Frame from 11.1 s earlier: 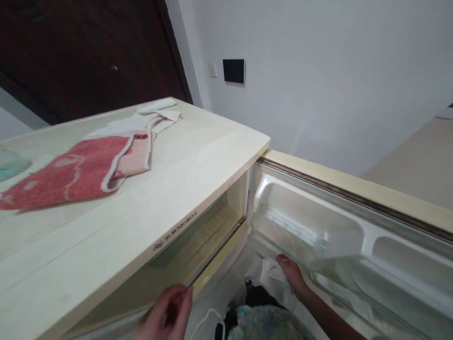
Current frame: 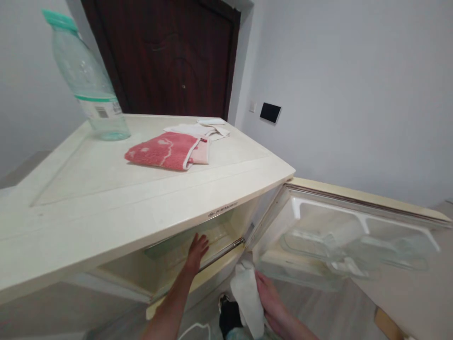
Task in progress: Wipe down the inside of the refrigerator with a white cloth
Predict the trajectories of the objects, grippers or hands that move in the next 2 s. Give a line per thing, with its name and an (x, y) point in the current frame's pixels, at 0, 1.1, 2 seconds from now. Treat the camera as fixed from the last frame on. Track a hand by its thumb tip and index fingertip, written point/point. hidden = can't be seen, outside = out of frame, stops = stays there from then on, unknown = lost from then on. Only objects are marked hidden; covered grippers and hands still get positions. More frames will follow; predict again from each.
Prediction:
white cleaning cloth: (247, 295) hidden (244, 217)
glass refrigerator shelf: (185, 240) (189, 231) (189, 231)
cream refrigerator door: (343, 236) (326, 236) (348, 236)
right hand: (250, 272)/(242, 277) (363, 195)/(356, 192) (368, 198)/(362, 193)

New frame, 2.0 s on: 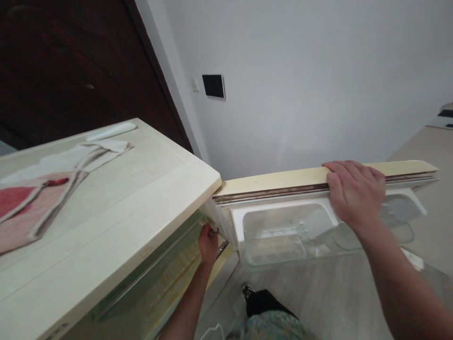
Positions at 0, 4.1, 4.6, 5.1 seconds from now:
white cleaning cloth: (212, 230) outside outside (309, 322)
cream refrigerator door: (322, 215) (309, 236) stops
right hand: (329, 173)/(323, 165) outside outside (308, 327)/(296, 313)

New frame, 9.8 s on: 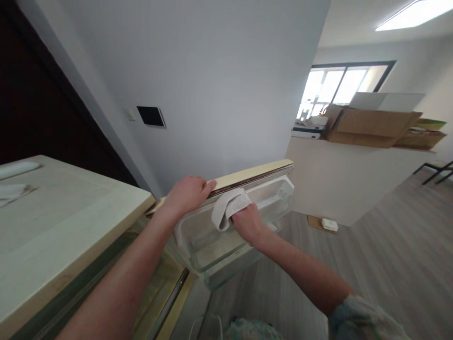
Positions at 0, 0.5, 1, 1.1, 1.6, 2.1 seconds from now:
white cleaning cloth: hidden (197, 233) (192, 238) (187, 232) (211, 230) (221, 231)

